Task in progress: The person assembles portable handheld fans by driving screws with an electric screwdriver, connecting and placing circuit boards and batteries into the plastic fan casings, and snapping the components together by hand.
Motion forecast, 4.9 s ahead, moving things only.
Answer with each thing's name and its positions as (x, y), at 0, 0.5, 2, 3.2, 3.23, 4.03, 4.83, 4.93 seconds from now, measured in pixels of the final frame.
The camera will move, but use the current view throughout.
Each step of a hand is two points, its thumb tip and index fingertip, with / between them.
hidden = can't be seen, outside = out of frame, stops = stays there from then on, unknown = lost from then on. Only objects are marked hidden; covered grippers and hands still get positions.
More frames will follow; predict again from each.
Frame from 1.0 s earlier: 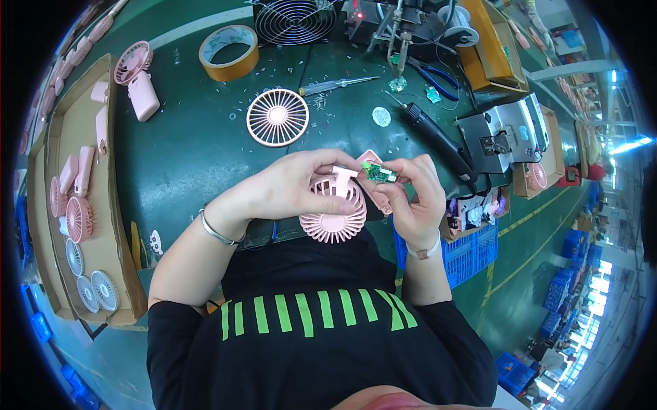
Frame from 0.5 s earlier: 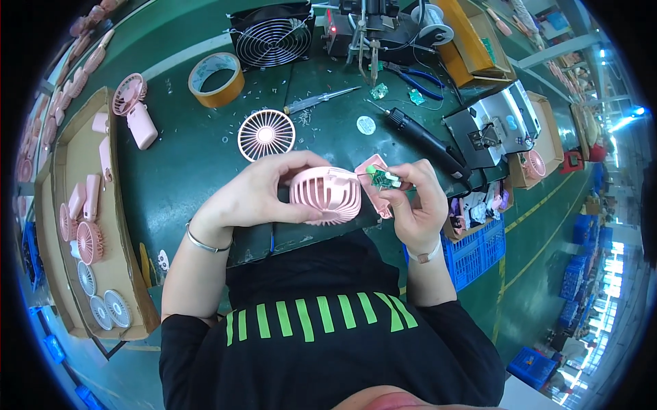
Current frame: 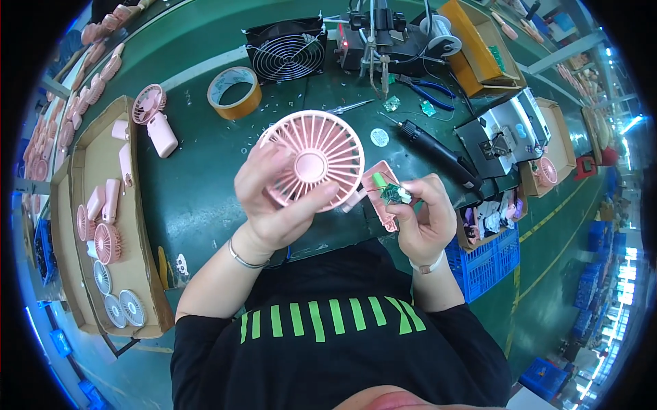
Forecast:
partly assembled pink fan with wired circuit board: (331, 172) (324, 175) (445, 201) hidden hidden hidden hidden hidden
left hand: (323, 185)/(334, 190) (322, 193)/(330, 208) (330, 217)/(342, 210) (349, 205)/(353, 190) (350, 205)/(353, 189) (331, 197)/(334, 189) (296, 181)/(299, 168) (219, 154)/(221, 131)

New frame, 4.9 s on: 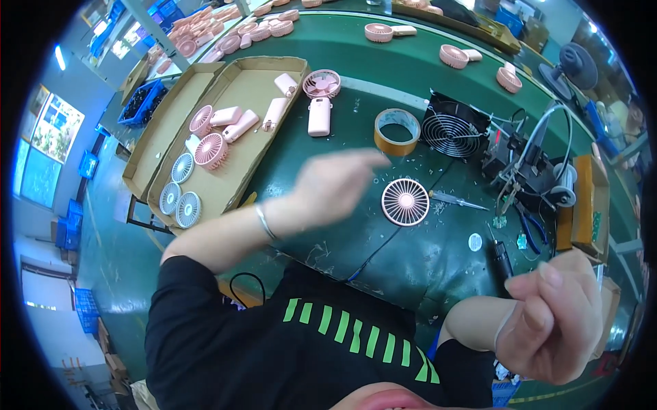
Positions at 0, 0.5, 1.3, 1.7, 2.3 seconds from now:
assembled pink handheld fan: (212, 118) (213, 114) (362, 112) (404, 136) (393, 136)
left hand: (363, 170)/(378, 156) (237, 97)/(230, 107) (340, 130)/(371, 107) (408, 161)/(413, 137) (392, 161)/(393, 136)
right hand: (531, 301)/(549, 257) (414, 284)/(423, 263) (378, 296)/(391, 286) (375, 279)/(381, 269) (351, 255)/(348, 219)

